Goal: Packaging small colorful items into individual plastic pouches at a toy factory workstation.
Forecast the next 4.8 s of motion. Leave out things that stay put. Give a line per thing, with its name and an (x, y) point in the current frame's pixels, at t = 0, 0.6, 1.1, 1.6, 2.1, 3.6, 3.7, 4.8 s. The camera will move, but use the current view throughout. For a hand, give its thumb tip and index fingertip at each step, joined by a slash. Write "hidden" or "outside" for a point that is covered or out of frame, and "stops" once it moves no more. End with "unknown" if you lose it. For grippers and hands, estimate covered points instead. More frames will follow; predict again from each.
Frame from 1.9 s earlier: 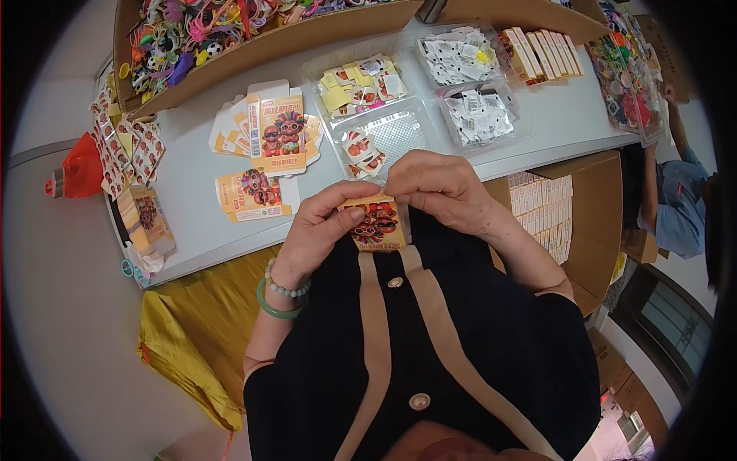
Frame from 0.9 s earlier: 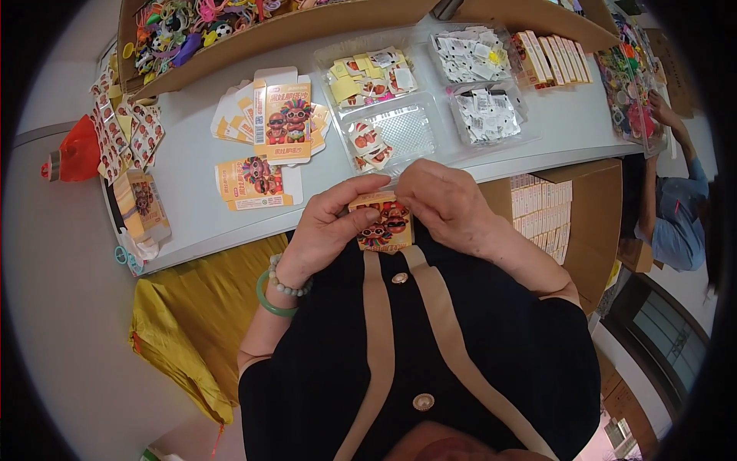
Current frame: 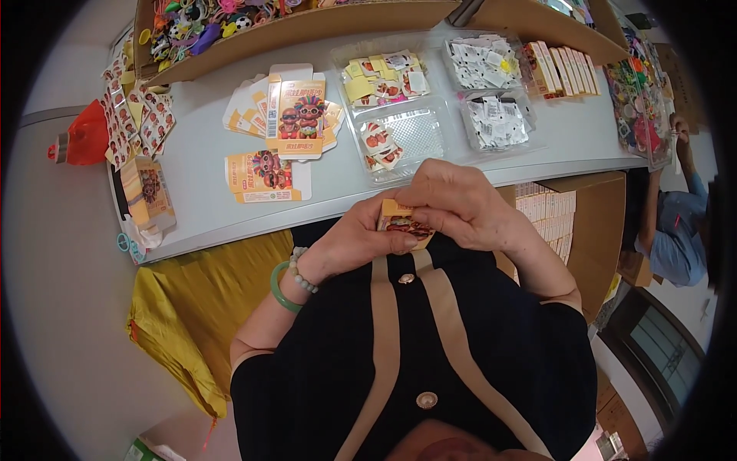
orange printed carton: (403, 224) (393, 215) (396, 216) (392, 219) (396, 220) (406, 219) (406, 219) (388, 214)
left hand: (415, 244)/(425, 201) (412, 235)/(414, 176) (410, 232)/(413, 172) (408, 227)/(411, 172) (415, 231)/(414, 175) (418, 228)/(420, 203) (419, 228)/(421, 204) (362, 187)/(365, 177)
right hand: (417, 217)/(409, 203) (409, 209)/(399, 191) (433, 206)/(419, 166) (421, 212)/(412, 189) (431, 208)/(425, 195) (429, 204)/(434, 202) (429, 204)/(434, 201) (400, 219)/(395, 175)

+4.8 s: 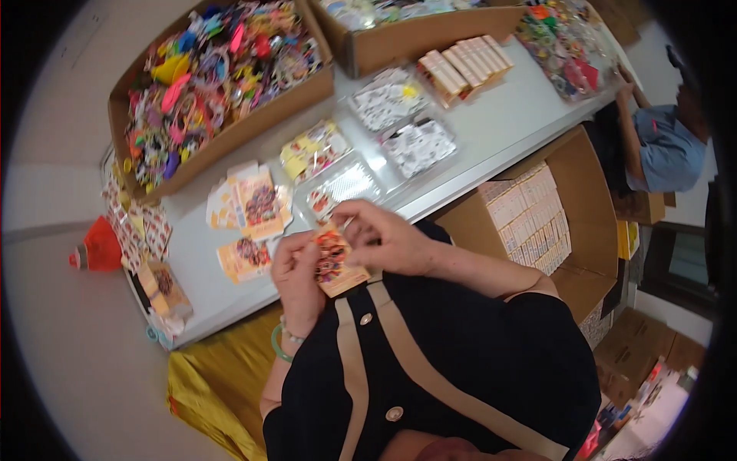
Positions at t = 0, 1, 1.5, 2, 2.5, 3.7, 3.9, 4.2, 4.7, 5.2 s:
orange printed carton: (336, 260) (424, 64) (427, 84) (431, 78) stops
orange printed carton: (260, 203) (260, 203) (260, 203) (260, 203) (251, 205) (295, 270) (318, 259) (318, 246) (321, 238) (337, 250)
left hand: (311, 245)/(312, 237) (394, 199)/(390, 190) (384, 199)/(385, 193) (315, 206)/(301, 191) (249, 225)/(237, 233) (279, 276)/(311, 234) (283, 252)/(326, 225) (296, 237)/(302, 214) (309, 244)/(281, 216) (322, 247)/(307, 225)
right hand: (349, 261)/(334, 227) (439, 61)/(439, 44) (445, 91)/(448, 76) (455, 71)/(464, 55) (392, 112)/(384, 100) (324, 263)/(293, 237) (337, 265)/(310, 238) (332, 250)/(321, 225) (336, 228)/(322, 193) (346, 232)/(337, 224)

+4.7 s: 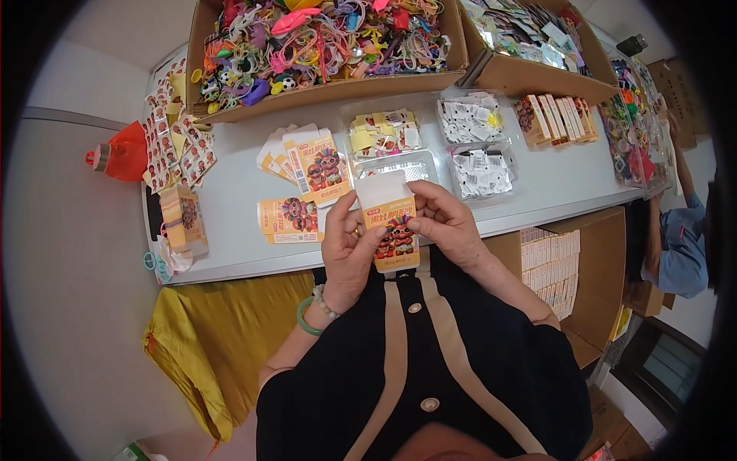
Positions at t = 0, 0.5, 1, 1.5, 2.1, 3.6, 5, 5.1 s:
orange printed carton: (391, 228) (403, 244) (412, 253) (415, 256) (415, 257) (417, 178) (406, 186) (405, 190)
shiny picture card: hidden hidden hidden hidden hidden hidden (416, 140) (406, 163)
left hand: (380, 230)/(359, 192) (388, 237)/(381, 210) (393, 232)/(393, 216) (402, 246)/(400, 208) (401, 245)/(403, 214) (423, 191)/(421, 159) (423, 208)/(416, 173) (421, 217)/(417, 180)
right hand: (410, 224)/(407, 185) (419, 231)/(412, 220) (425, 236)/(420, 212) (416, 233)/(415, 230) (435, 237)/(421, 224) (493, 45)/(489, 35) (460, 121)/(459, 120) (446, 142)/(446, 142)

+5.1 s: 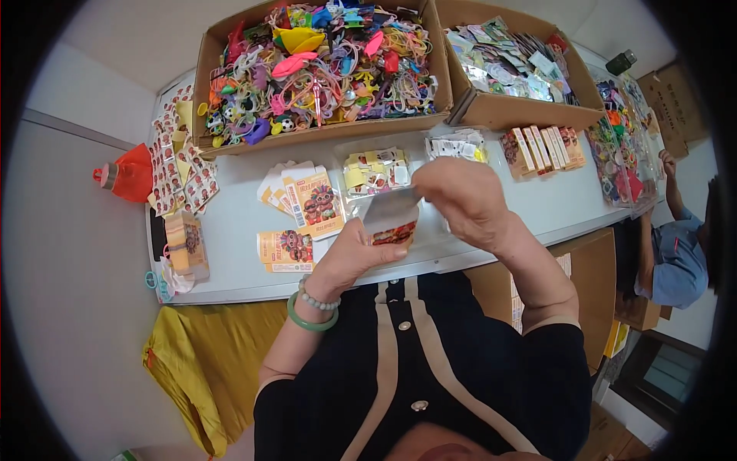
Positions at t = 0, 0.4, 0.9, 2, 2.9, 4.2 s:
orange printed carton: (393, 227) (377, 222) (363, 214) (369, 216) (369, 225) (368, 241)
shiny picture card: (391, 205) (374, 217) (360, 209) (366, 210) (363, 223) hidden
dark pen-like toy with purple loop: hidden hidden hidden hidden (398, 182) (364, 232)
left hand: (407, 253)/(405, 217) (394, 245)/(394, 212) (379, 234)/(379, 201) (385, 238)/(386, 208) (388, 253)/(386, 207) (404, 263)/(404, 230)
right hand: (428, 185)/(427, 185) (416, 107)/(416, 102) (425, 80)/(429, 77) (410, 106)/(401, 94) (413, 188)/(404, 178) (393, 246)/(371, 231)

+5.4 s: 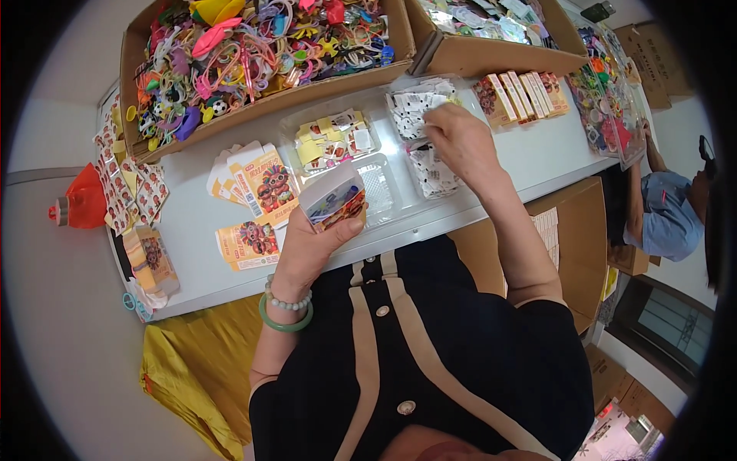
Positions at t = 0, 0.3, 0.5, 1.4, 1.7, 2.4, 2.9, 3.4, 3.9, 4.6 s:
orange printed carton: (336, 203) (346, 206) (352, 203) (354, 203) (358, 203) (367, 209) (358, 211) (290, 200) (297, 204) (342, 201)
shiny picture card: (332, 202) (341, 207) (346, 203) (348, 203) (352, 203) hidden hidden (282, 204) (291, 206) hidden
small white packet: hidden hidden hidden (453, 79) (451, 92) (372, 198) (360, 206) (293, 196) (300, 200) (342, 200)
small yellow-backed sticker: hidden hidden hidden hidden hidden hidden hidden hidden (331, 152) (382, 158)
left hand: (361, 225)/(349, 182) (372, 228)/(364, 194) (375, 226)/(369, 193) (378, 229)/(369, 190) (381, 228)/(371, 190) (393, 233)/(384, 185) (382, 238)/(378, 197) (316, 222)/(300, 175) (324, 229)/(307, 182) (364, 231)/(359, 193)
right hand: (430, 130)/(427, 121) (429, 120)/(427, 108) (430, 112)/(426, 98) (456, 88)/(455, 87) (453, 93)/(453, 96) (403, 186)/(391, 181) (396, 183)/(383, 176) (367, 148)/(356, 141) (341, 150)/(347, 148) (389, 161)/(385, 152)

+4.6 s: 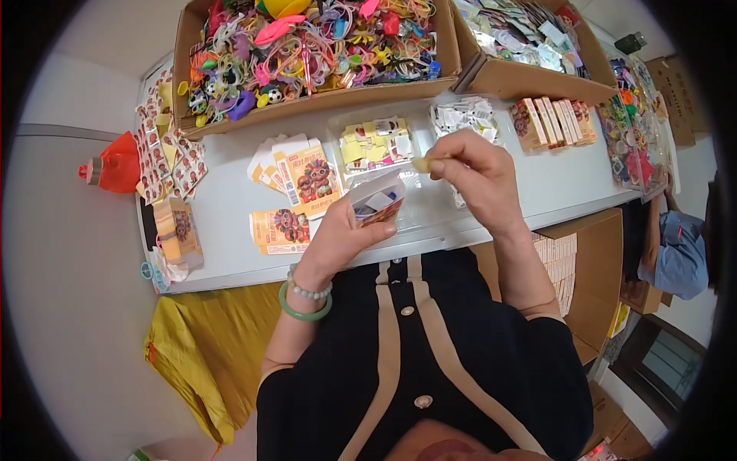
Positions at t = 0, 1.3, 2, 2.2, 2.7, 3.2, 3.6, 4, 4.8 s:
orange printed carton: (378, 202) (395, 275) (390, 271) (389, 281) (386, 271) (388, 283) (390, 280) (380, 286) (409, 235)
left hand: (396, 232)/(394, 196) (407, 300)/(417, 265) (367, 251)/(388, 237) (375, 267)/(383, 256) (367, 248)/(375, 242) (373, 261)/(377, 258) (368, 263)/(373, 249) (368, 273)/(368, 256) (393, 222)/(398, 200)
right hand: (428, 169)/(424, 159) (421, 262)/(414, 260) (398, 248)/(384, 244) (399, 268)/(385, 260) (399, 254)/(388, 243) (395, 261)/(387, 257) (402, 270)/(389, 254) (387, 272)/(378, 261) (417, 244)/(421, 197)

